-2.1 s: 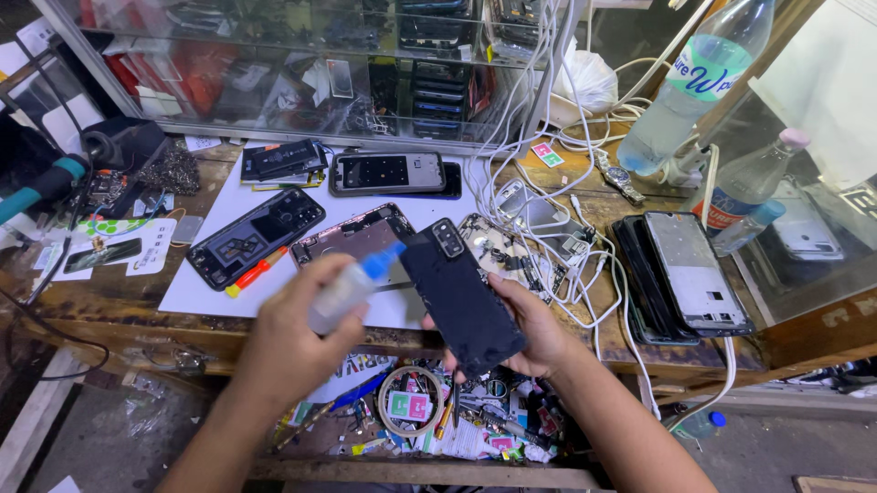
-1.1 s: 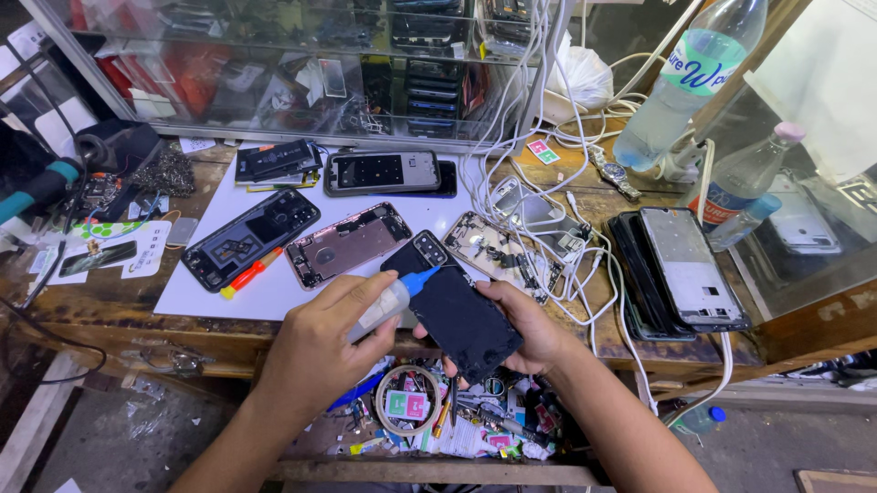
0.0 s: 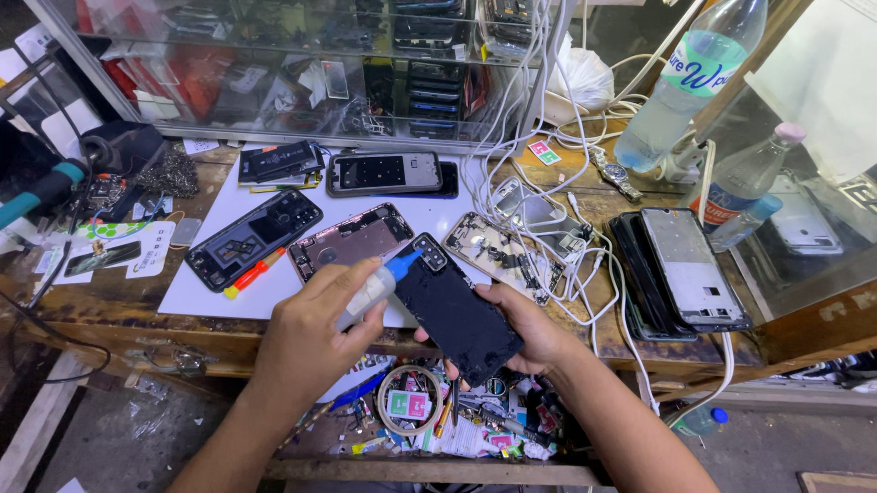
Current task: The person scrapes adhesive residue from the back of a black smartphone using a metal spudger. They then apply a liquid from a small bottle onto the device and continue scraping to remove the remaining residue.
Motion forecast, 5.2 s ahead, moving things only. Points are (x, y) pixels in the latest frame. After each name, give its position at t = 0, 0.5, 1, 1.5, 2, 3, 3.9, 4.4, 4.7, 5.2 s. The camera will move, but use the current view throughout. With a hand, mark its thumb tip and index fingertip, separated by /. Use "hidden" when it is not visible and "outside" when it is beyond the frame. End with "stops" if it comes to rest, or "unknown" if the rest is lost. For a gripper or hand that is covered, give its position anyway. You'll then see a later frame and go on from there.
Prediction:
small squeeze bottle with blue nozzle: (373, 289) (354, 283) (352, 293) (367, 311) (371, 313) (320, 317) (320, 325) (347, 351) (341, 347) (157, 185)
black smartphone back cover: (454, 310) (451, 309) (453, 306) (453, 306) (454, 306) (450, 304) (454, 301) (455, 297) (454, 297) (462, 280)
small rectangular camera lens cover: (430, 253) (431, 252) (434, 250) (434, 249) (433, 250) (431, 248) (436, 245) (438, 243) (437, 241) (452, 227)
left hand: (379, 306)/(374, 261) (364, 297)/(357, 253) (361, 307)/(352, 264) (373, 330)/(365, 285) (376, 331)/(368, 284) (336, 327)/(323, 286) (334, 337)/(322, 294) (358, 369)/(349, 320) (355, 362)/(344, 315) (186, 196)/(142, 178)
right hand: (480, 285)/(425, 301) (481, 286)/(424, 301) (482, 284)/(426, 297) (481, 284)/(427, 297) (480, 285)/(425, 296) (476, 281)/(423, 297) (481, 278)/(428, 294) (482, 275)/(428, 287) (481, 274)/(427, 285) (490, 265)/(434, 263)

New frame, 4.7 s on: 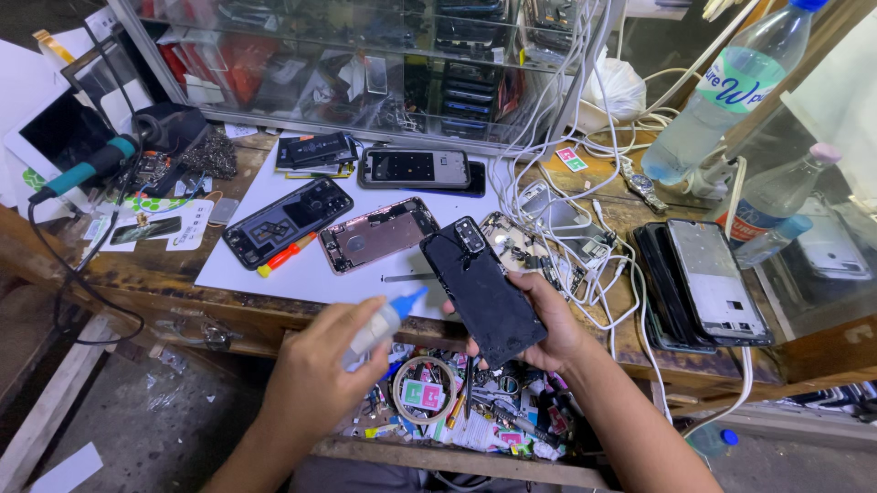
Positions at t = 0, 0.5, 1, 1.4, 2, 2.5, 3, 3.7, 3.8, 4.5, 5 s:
small squeeze bottle with blue nozzle: (378, 326) (210, 162) (231, 151) stops
black smartphone back cover: (482, 292) (492, 276) (496, 268) (500, 265) (496, 272) (473, 272) (506, 237) (522, 304) (519, 304) (518, 307) (493, 335)
thin metal spudger: (410, 277) (410, 277) (410, 277) (410, 277) hidden hidden hidden (444, 276) (444, 276) (443, 255) (443, 238)
small rectangular camera lens cover: (470, 236) (486, 222) (499, 216) (523, 213) (556, 283) (511, 318) (559, 241) (532, 248) (530, 250) (528, 252) (491, 274)
left hand: (385, 345)/(378, 298) (234, 175)/(195, 155) (251, 163)/(218, 148) (301, 192)/(253, 157) (462, 331)/(421, 242) (419, 291)/(436, 212) (479, 287)/(442, 222) (418, 276)/(411, 269) (414, 276)/(411, 267) (398, 267)/(404, 260) (462, 251)/(455, 245)
right hand: (512, 270)/(456, 278) (522, 262)/(465, 257) (527, 253)/(473, 252) (539, 257)/(482, 246) (496, 311)/(503, 241) (621, 246)/(484, 239) (579, 263)/(538, 288) (560, 239)/(491, 239) (550, 241)/(486, 248) (545, 246)/(485, 247) (487, 305)/(476, 281)

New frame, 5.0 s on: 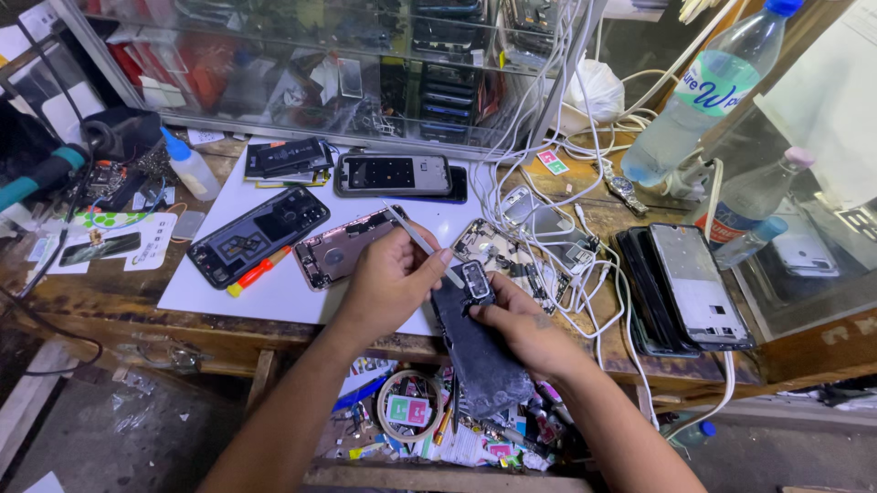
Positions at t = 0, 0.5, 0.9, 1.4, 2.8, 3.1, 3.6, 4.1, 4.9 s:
thin metal spudger: (425, 246) (417, 247) (417, 246) (421, 252) (430, 261) (428, 261) (429, 260) (435, 266) (427, 260)
left hand: (445, 258)/(438, 253) (441, 260)/(430, 256) (441, 256)/(432, 251) (445, 261)/(435, 258) (454, 271)/(444, 266) stops
right hand: (473, 311)/(461, 286) (466, 300)/(456, 293) (473, 290)/(464, 296) (475, 293)/(462, 297) (474, 289)/(459, 284) stops

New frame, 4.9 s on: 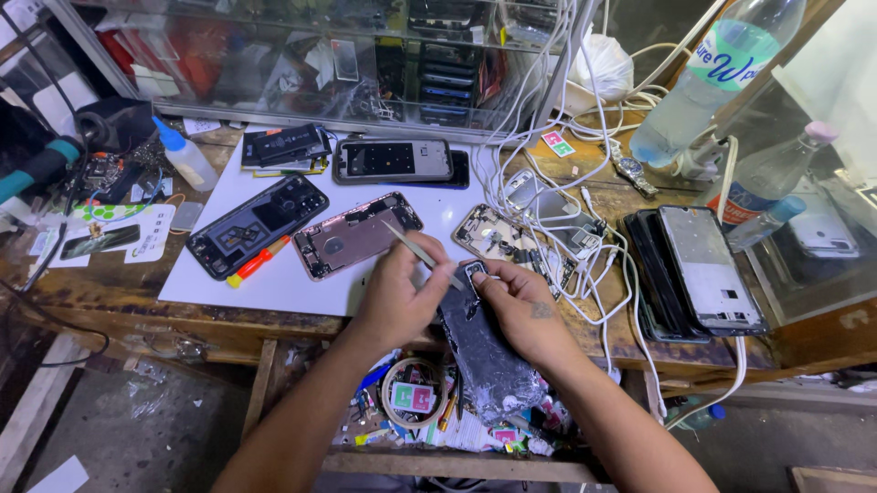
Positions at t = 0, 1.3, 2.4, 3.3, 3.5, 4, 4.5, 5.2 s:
black smartphone back cover: (489, 344) (486, 346) (486, 346) (485, 343) (484, 343) (488, 335) (496, 319) (496, 319)
thin metal spudger: (422, 255) (426, 257) (431, 264) (423, 257) (429, 263) (408, 242) (408, 235) (420, 244)
small rectangular camera lens cover: (476, 274) (474, 274) (474, 275) (475, 273) (474, 274) (484, 267) (495, 255) (495, 254)
left hand: (454, 272)/(442, 265) (452, 269)/(441, 261) (458, 278)/(449, 268) (457, 275)/(443, 267) (460, 281)/(447, 273) (433, 253)/(427, 246) (433, 247)/(434, 254) (446, 262)/(442, 269)
right hand: (478, 279)/(463, 275) (476, 280)/(462, 272) (475, 280)/(460, 271) (476, 278)/(462, 274) (476, 278)/(462, 273) (483, 269)/(470, 265) (496, 259)/(483, 255) (495, 259)/(481, 255)

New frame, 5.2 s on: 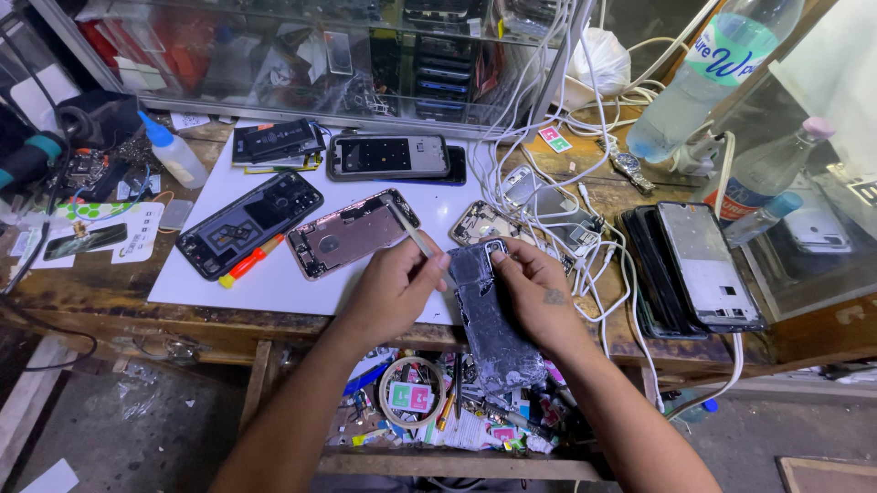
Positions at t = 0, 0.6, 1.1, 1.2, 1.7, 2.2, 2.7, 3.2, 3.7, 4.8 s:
black smartphone back cover: (496, 318) (497, 321) (496, 322) (495, 323) (488, 335) (489, 340) (479, 326) (482, 330) (487, 338) (486, 329)
thin metal spudger: (419, 242) (411, 237) (408, 235) (405, 232) (399, 233) (426, 263) (437, 229) (477, 256) hidden (428, 270)
small rectangular camera lens cover: (495, 252) (495, 254) (492, 256) (491, 258) (474, 272) (466, 283) (459, 275) (460, 276) (459, 279) hidden
left hand: (445, 260)/(442, 267) (434, 245)/(433, 250) (426, 238)/(426, 245) (424, 236)/(423, 242) (421, 239)/(429, 241) (443, 261)/(445, 260) (443, 262)/(440, 264) (459, 294)/(470, 262) (460, 293)/(461, 270) (416, 270)/(422, 256)
right hand: (495, 257)/(481, 252) (495, 258)/(481, 252) (493, 260)/(480, 253) (493, 260)/(479, 254) (476, 278)/(459, 262) (472, 290)/(464, 283) (469, 299)/(469, 288) (472, 296)/(465, 288) (473, 303)/(462, 289) (477, 294)/(470, 282)

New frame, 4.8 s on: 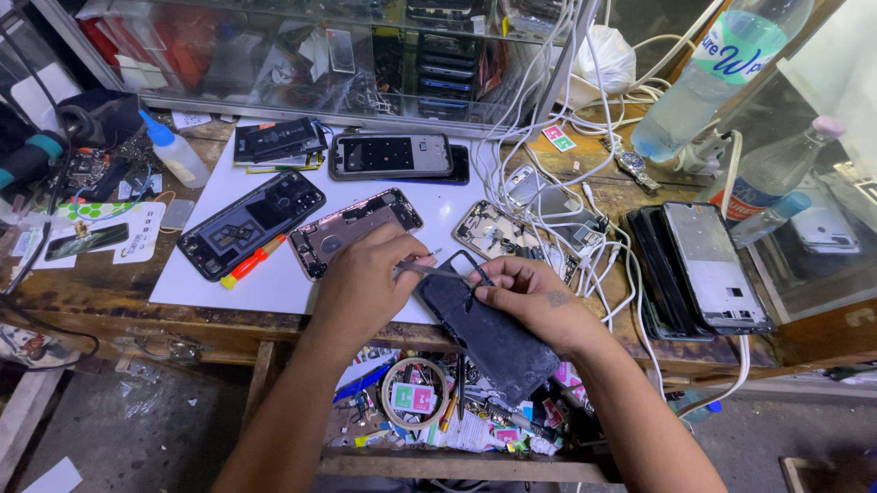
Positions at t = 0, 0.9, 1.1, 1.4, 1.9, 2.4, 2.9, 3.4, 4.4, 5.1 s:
black smartphone back cover: (489, 330) (488, 332) (486, 347) (492, 351) (467, 332) (456, 343) (451, 362) (451, 370) stops
thin metal spudger: (430, 271) (408, 259) (402, 256) (393, 251) (387, 250) (390, 248) (396, 249) (421, 282) (429, 285) (425, 271)
left hand: (418, 272)/(424, 258) (443, 260)/(444, 259) (412, 219)/(434, 237) (429, 245)/(450, 261) (435, 253)/(439, 257) (428, 251)/(428, 253) (433, 256)/(438, 258) (448, 302)/(438, 298) (455, 299)/(438, 290) (452, 281)/(440, 281)
right hand: (480, 295)/(473, 283) (498, 292)/(446, 299) (488, 319)/(446, 306) (488, 329)/(458, 308) (474, 312)/(459, 293) (479, 303)/(418, 311) (472, 313)/(405, 330) (470, 334)/(407, 345) (467, 334)/(415, 351) (468, 335)/(416, 346)

